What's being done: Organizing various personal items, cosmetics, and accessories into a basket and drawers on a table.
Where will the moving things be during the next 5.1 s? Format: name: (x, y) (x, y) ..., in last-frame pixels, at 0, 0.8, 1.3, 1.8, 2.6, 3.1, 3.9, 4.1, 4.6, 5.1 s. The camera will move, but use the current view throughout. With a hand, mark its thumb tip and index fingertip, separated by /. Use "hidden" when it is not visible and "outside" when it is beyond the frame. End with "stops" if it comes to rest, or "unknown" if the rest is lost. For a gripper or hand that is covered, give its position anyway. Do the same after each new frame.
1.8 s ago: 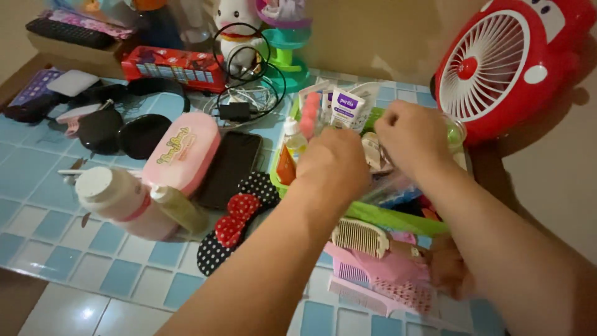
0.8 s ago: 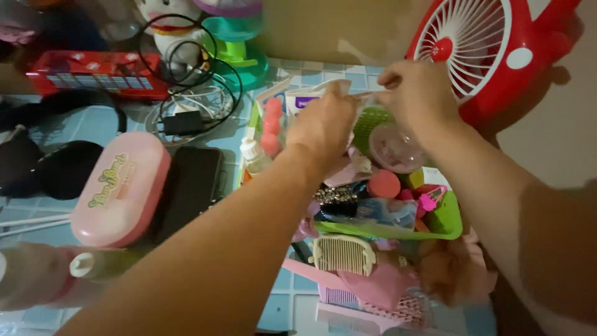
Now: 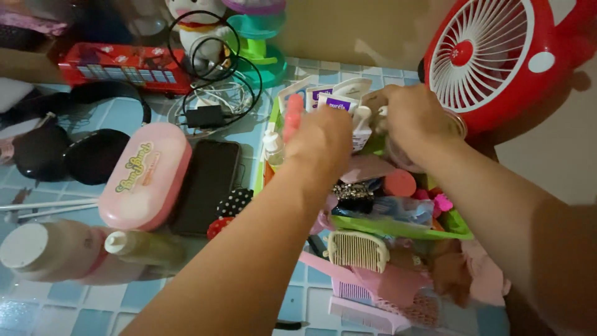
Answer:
pale pink fabric bow: (366, 169) (423, 167) (508, 219) (483, 246) stops
bright pink hair clip: (440, 203) (440, 203) (440, 203) (446, 209) (437, 146) (437, 146) hidden hidden hidden hidden
long hot pink hair clip: hidden (440, 209) (440, 209) (440, 209) (440, 209) (456, 201) (480, 190) (514, 114) (441, 149) (441, 149)
small orange hair clip: (437, 225) (437, 225) (437, 225) (437, 225) (437, 225) (441, 230) (446, 140) hidden hidden hidden
left hand: (335, 142)/(336, 135) (376, 123)/(371, 113) (368, 177)/(364, 173) (360, 190)/(357, 186) (396, 193)/(381, 186) (427, 214)/(423, 201) (460, 203)/(457, 183) (502, 120)/(491, 109) (402, 151)/(401, 143) (335, 171)/(329, 169)
right hand: (386, 113)/(370, 105) (438, 157)/(428, 135) (497, 215)/(508, 201) (453, 207)/(445, 192) (447, 178)/(448, 159) (463, 194)/(471, 184) (503, 138)/(499, 128) (483, 148)/(467, 127) (451, 124)/(456, 110) (359, 192)/(349, 175)

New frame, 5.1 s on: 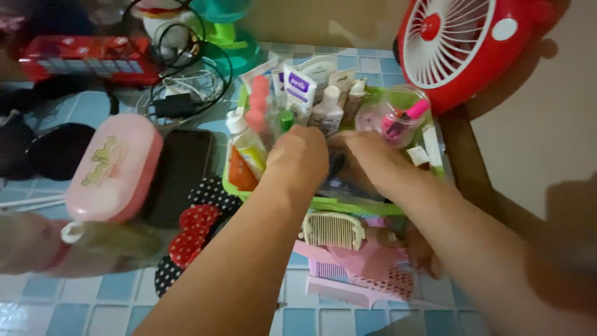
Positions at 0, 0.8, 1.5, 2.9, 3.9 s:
blue baby hairbrush: hidden (278, 44) (306, 74) (345, 68) (330, 86)
blue baby comb: hidden (303, 29) (346, 57) (382, 3) (338, 46)
black beaded hair accessory: (307, 144) (314, 129) (386, 35) (463, 55) (449, 67)
left hand: (315, 147)/(310, 145) (319, 24)/(324, 50) (308, 1)/(308, 19) (361, 27)/(399, 48) (363, 98)/(359, 109)
right hand: (339, 166)/(328, 149) (319, 70)/(321, 78) (393, 44)/(379, 30) (466, 44)/(453, 25) (448, 62)/(468, 35)

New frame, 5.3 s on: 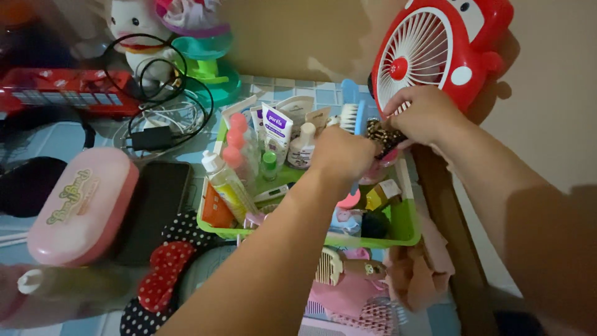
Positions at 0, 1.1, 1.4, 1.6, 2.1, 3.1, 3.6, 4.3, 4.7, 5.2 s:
blue baby hairbrush: (353, 121) (342, 122) (318, 107) (300, 98) (244, 59) (216, 125) (223, 81) (250, 113) (91, 100) (19, 125)
blue baby comb: (350, 95) (339, 90) (315, 79) (295, 69) (230, 33) (206, 93) (207, 48) (235, 73) (57, 86) outside
black beaded hair accessory: (383, 137) (371, 137) (359, 129) (365, 117) (342, 127) stops
white digital thermometer: (271, 194) (271, 194) (271, 194) (271, 194) (271, 194) (279, 186) (281, 189) (294, 142) (95, 188) (14, 224)
yellow-label spray bottle: (228, 187) (228, 187) (228, 187) (228, 187) (227, 189) (227, 192) (231, 170) (272, 148) (269, 148) (265, 150)
pale yellow bottle with white cap: (75, 283) (75, 283) (75, 283) (75, 283) (75, 283) (75, 283) (75, 283) (75, 283) (67, 277) (58, 270)
left hand: (373, 147)/(367, 149) (370, 142)/(357, 135) (335, 134)/(330, 131) (319, 132)/(313, 133) (279, 79)/(276, 82) (233, 148)/(206, 139) (247, 125)/(211, 91) (263, 128)/(240, 116) (91, 129)/(70, 121) (26, 161)/(25, 158)
right hand: (388, 122)/(385, 118) (380, 146)/(377, 154) (368, 140)/(388, 127) (368, 137)/(382, 101) (306, 158)/(303, 153) (308, 201)/(309, 181) (314, 185)/(308, 168) (301, 162)/(320, 151) (195, 181)/(200, 175) (105, 229)/(126, 217)

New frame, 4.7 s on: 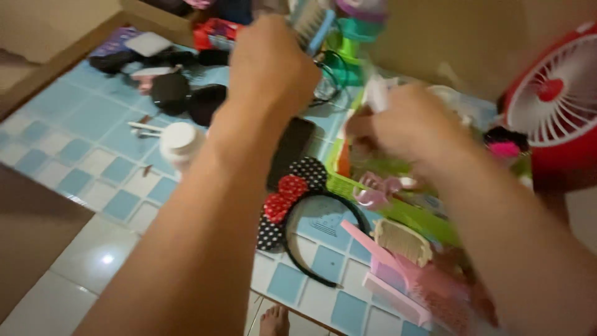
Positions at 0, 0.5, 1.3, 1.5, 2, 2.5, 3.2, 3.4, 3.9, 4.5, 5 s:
blue baby hairbrush: (313, 30) (256, 32) (415, 64) (412, 76) (374, 72) (353, 106) (497, 35) (458, 36) (412, 43) (374, 68) (373, 117)
blue baby comb: (298, 9) outside (423, 29) (420, 43) (380, 39) (351, 83) (378, 54) (387, 44) (413, 16) (384, 27) (389, 86)
white digital thermometer: (375, 91) (273, 100) (540, 85) (518, 97) (465, 134) (420, 140) (594, 51) (555, 72) (483, 96) (504, 95) (419, 157)
pale yellow bottle with white cap: (264, 157) (253, 151) (472, 127) (466, 127) (463, 118) stops
orange tube: (344, 159) (344, 159) (344, 159) (344, 159) (344, 159) (399, 140) (512, 101) (506, 110) (458, 136) (497, 127) (497, 127)
left hand: (302, 53)/(288, 42) (248, 62)/(243, 60) (423, 100)/(406, 98) (425, 107)/(408, 102) (386, 104)/(369, 99) (353, 135)/(334, 124) (483, 51)/(492, 22) (470, 62)/(462, 33) (419, 65)/(404, 51) (382, 88)/(364, 78) (379, 148)/(361, 129)
right hand: (351, 128)/(351, 125) (266, 138)/(278, 137) (470, 121)/(485, 117) (464, 129)/(467, 120) (408, 157)/(421, 150) (375, 176)/(382, 154) (508, 99)/(506, 95) (506, 105)/(514, 97) (461, 130)/(479, 124) (462, 113)/(471, 116) (431, 173)/(424, 171)

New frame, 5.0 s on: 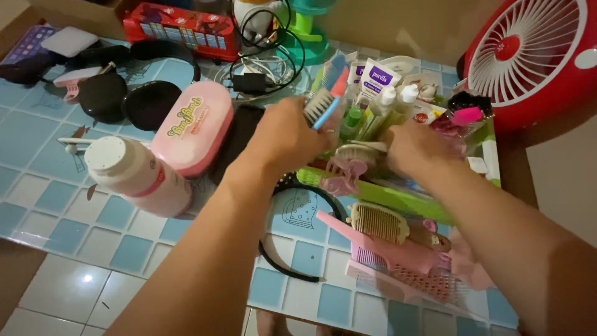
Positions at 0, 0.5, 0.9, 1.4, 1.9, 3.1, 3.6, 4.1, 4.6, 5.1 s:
blue baby hairbrush: (322, 109) (332, 109) (347, 111) (411, 97) (357, 77) (335, 90) (413, 72) (375, 171) hidden hidden
blue baby comb: (332, 73) (342, 75) (364, 75) (442, 47) (367, 34) (331, 32) (382, 31) (356, 89) (385, 147) (337, 158)
white digital thermometer: (373, 146) (383, 140) (400, 161) (468, 88) (372, 162) hidden hidden hidden hidden hidden
blue plastic packet: (415, 175) (415, 175) (387, 173) (417, 137) (392, 119) (378, 143) stops
left hand: (333, 142)/(312, 123) (339, 134)/(321, 124) (345, 142)/(331, 120) (405, 123)/(387, 97) (362, 102)/(350, 82) (360, 36)/(351, 64) (383, 50)/(389, 66) (362, 111)/(349, 105) (365, 85)/(345, 78) (392, 139)/(398, 141)
right hand: (395, 154)/(388, 153) (396, 160)/(396, 160) (412, 196)/(411, 185) (436, 90)/(424, 102) (371, 184)/(364, 156) (369, 175)/(360, 159) (403, 91)/(389, 93) (397, 170)/(384, 164) (410, 147)/(405, 131) (443, 152)/(445, 141)

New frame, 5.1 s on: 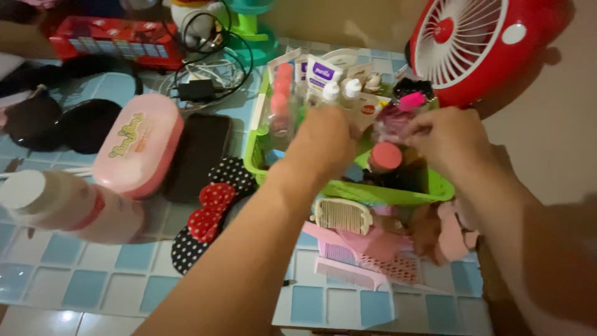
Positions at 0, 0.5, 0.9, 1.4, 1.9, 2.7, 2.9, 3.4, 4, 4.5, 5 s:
blue plastic packet: (336, 138) (336, 138) (336, 138) (336, 138) (336, 138) (336, 138) (336, 138) (332, 145) (316, 139) stops
small jar with pink lid: (385, 157) (383, 140) (387, 138) (392, 139) (407, 137) (408, 141) (408, 152) (414, 156) stops
small yellow carton: hidden hidden hidden (407, 167) (443, 149) (433, 147) (429, 126) (390, 136) (379, 126) (386, 135) hidden
left hand: (349, 132)/(355, 133) (372, 173)/(369, 173) (364, 173)/(362, 170) (360, 168)/(357, 166) (394, 173)/(392, 171) (389, 168)/(381, 165) (376, 166)/(370, 163) (372, 166)/(372, 163) (363, 159)/(364, 159) (362, 159)/(364, 155) (354, 155)/(353, 150)
right hand: (400, 138)/(402, 127) (404, 157)/(394, 154) (403, 158)/(396, 151) (415, 177)/(398, 172) (457, 156)/(449, 129) (440, 150)/(446, 128) (443, 126)/(447, 107) (386, 145)/(385, 126) (372, 136)/(379, 117) (387, 123)/(386, 124) (465, 137)/(464, 139)

